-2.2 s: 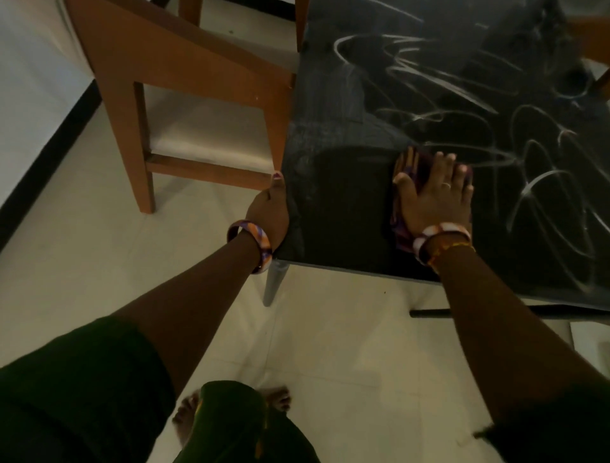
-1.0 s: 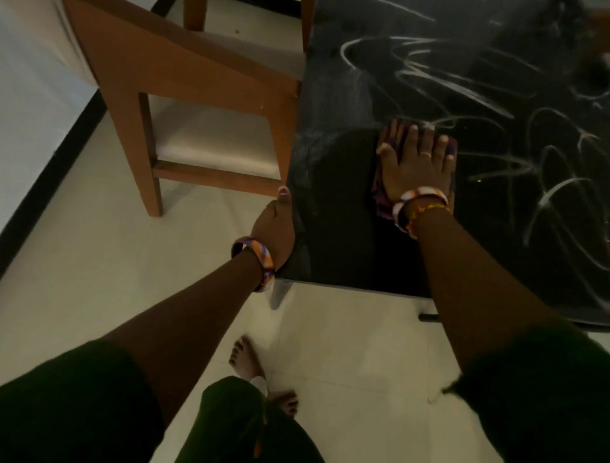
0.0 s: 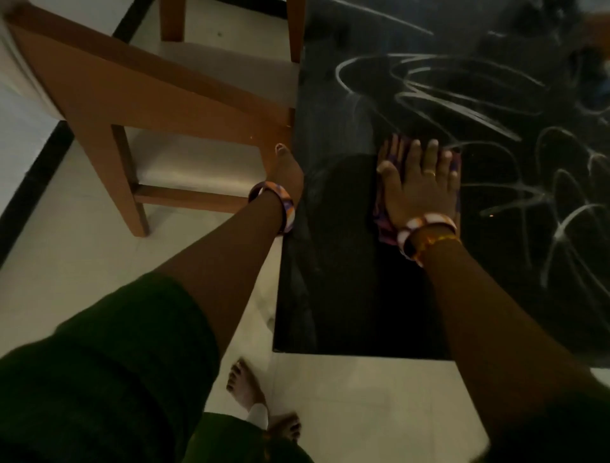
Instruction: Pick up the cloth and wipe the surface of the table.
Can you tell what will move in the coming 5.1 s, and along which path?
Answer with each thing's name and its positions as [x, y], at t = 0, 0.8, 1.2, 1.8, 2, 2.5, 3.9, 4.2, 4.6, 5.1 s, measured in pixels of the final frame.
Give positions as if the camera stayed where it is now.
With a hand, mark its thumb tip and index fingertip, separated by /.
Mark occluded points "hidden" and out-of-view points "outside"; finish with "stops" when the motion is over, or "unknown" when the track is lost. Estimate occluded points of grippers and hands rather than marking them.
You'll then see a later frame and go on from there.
purple and orange checkered cloth: [416, 189] [359, 207] [343, 137] [333, 137] [336, 134] [319, 135] [306, 269] [337, 332] [324, 335] [385, 332]
left hand: [285, 146]/[289, 173] [281, 146]/[295, 176] [285, 151]/[300, 174] [284, 154]/[315, 169] [280, 166]/[301, 179] [304, 187]/[319, 186] [283, 331]/[294, 308] [234, 279]/[279, 284] [279, 280]/[286, 282] [278, 266]/[300, 303]
right hand: [379, 158]/[409, 134] [326, 178]/[355, 141] [311, 122]/[336, 93] [299, 126]/[320, 86] [298, 101]/[320, 66] [283, 119]/[291, 80] [266, 256]/[271, 209] [320, 336]/[329, 274] [280, 359]/[302, 299] [354, 343]/[361, 307]

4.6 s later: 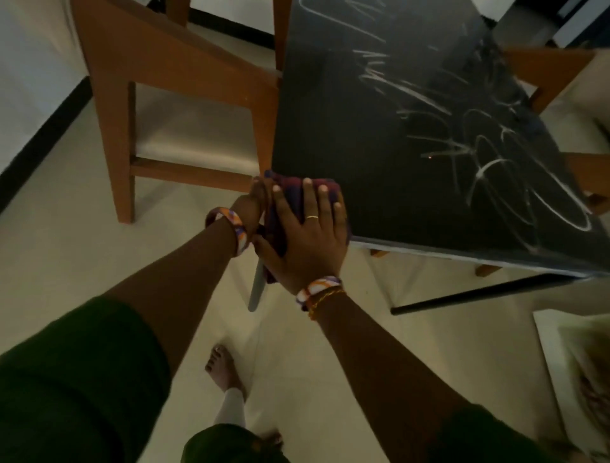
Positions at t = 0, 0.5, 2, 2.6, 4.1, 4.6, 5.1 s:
purple and orange checkered cloth: [303, 221] [350, 225] [480, 253] [429, 237] [525, 224] [549, 231] [575, 237]
left hand: [268, 189]/[273, 205] [268, 170]/[285, 203] [271, 170]/[275, 190] [289, 159]/[263, 165] [432, 205]/[385, 190] unknown
right hand: [269, 239]/[286, 195] [327, 237]/[332, 203] [464, 259]/[474, 230] [409, 241]/[420, 212] [502, 210]/[520, 189] unknown

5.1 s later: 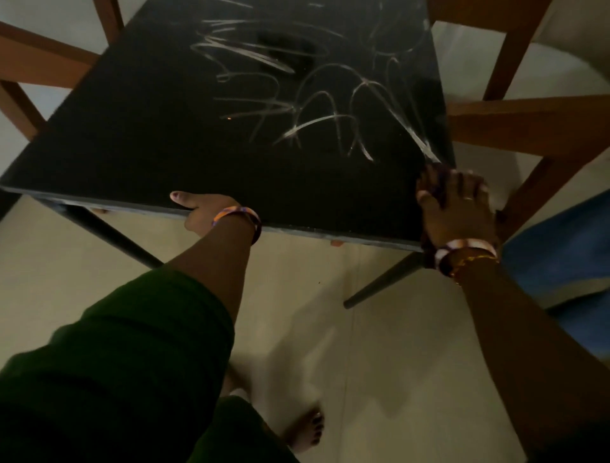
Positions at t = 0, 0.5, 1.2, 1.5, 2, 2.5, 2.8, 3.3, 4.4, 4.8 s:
purple and orange checkered cloth: [405, 201] [440, 208] [429, 150] [436, 197] [438, 202] [416, 207] [411, 140] [418, 126] [415, 129] [417, 123]

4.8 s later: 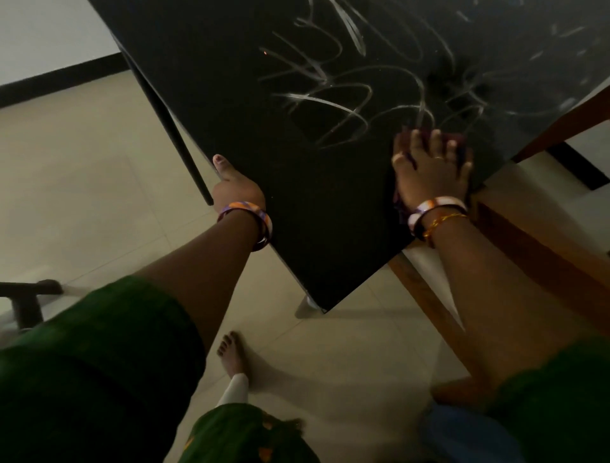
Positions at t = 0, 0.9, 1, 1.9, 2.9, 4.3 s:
purple and orange checkered cloth: [432, 179] [316, 181] [364, 162] [404, 176] [348, 163] [401, 145]
left hand: [214, 156]/[248, 184] [213, 155]/[249, 182] [214, 156]/[249, 187] [213, 157]/[250, 187] [213, 156]/[247, 185] [214, 158]/[226, 184]
right hand: [398, 154]/[413, 130] [287, 160]/[296, 127] [328, 140]/[339, 112] [370, 163]/[364, 134] [319, 155]/[329, 117] [379, 129]/[396, 100]

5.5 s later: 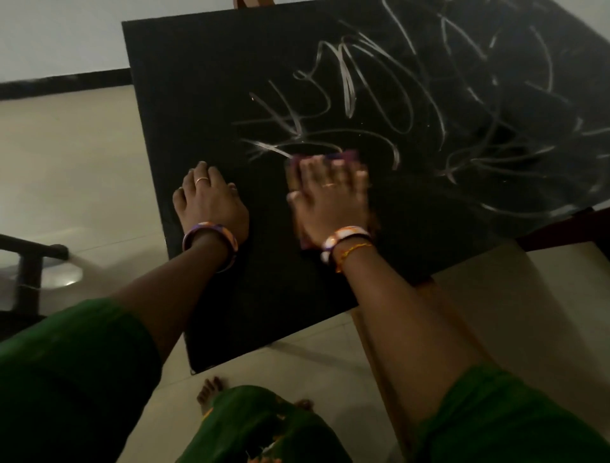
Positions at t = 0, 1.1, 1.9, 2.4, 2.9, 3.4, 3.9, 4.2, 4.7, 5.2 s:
purple and orange checkered cloth: [330, 199] [232, 197] [318, 170] [287, 175] [241, 166] [290, 163] [365, 176] [217, 156] [345, 154] [192, 126]
left hand: [230, 184]/[210, 162] [142, 146]/[170, 177] [137, 147]/[171, 174] [136, 147]/[175, 174] [137, 146]/[180, 173] [137, 145]/[180, 174] [136, 146]/[180, 175] [136, 145]/[179, 175] [138, 146]/[173, 176] [143, 147]/[183, 178]
right hand: [313, 189]/[325, 155] [188, 202]/[194, 162] [290, 155]/[306, 131] [264, 159]/[279, 134] [202, 161]/[219, 130] [241, 152]/[265, 126] [340, 162]/[360, 137] [185, 146]/[196, 118] [310, 137]/[331, 116] [196, 83]/[190, 105]

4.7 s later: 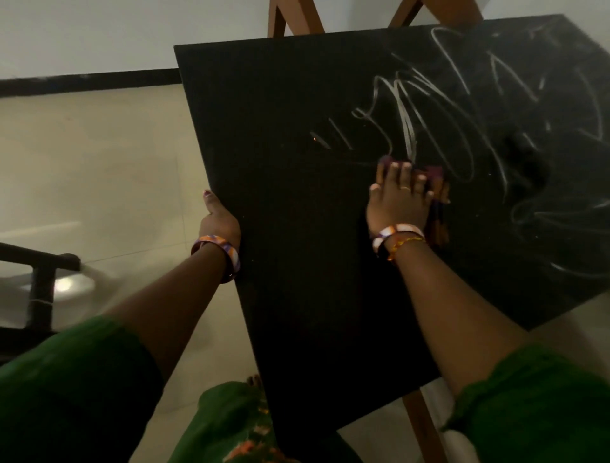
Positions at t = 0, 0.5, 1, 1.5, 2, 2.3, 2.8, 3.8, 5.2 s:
purple and orange checkered cloth: [412, 202] [273, 180] [258, 199] [399, 199] [354, 165] [385, 192] [428, 253] [420, 204] hidden
left hand: [205, 191]/[231, 216] [208, 190]/[237, 217] [190, 125]/[219, 159] [189, 111]/[213, 143] [190, 113]/[215, 144] [190, 111]/[218, 143] [190, 108]/[204, 138] [402, 176]/[405, 168] unknown
right hand: [376, 184]/[397, 161] [284, 139]/[271, 158] [238, 188]/[253, 159] [377, 169]/[417, 171] [336, 142]/[373, 134] [355, 160]/[396, 161] [413, 219]/[459, 231] [397, 179]/[432, 170] unknown

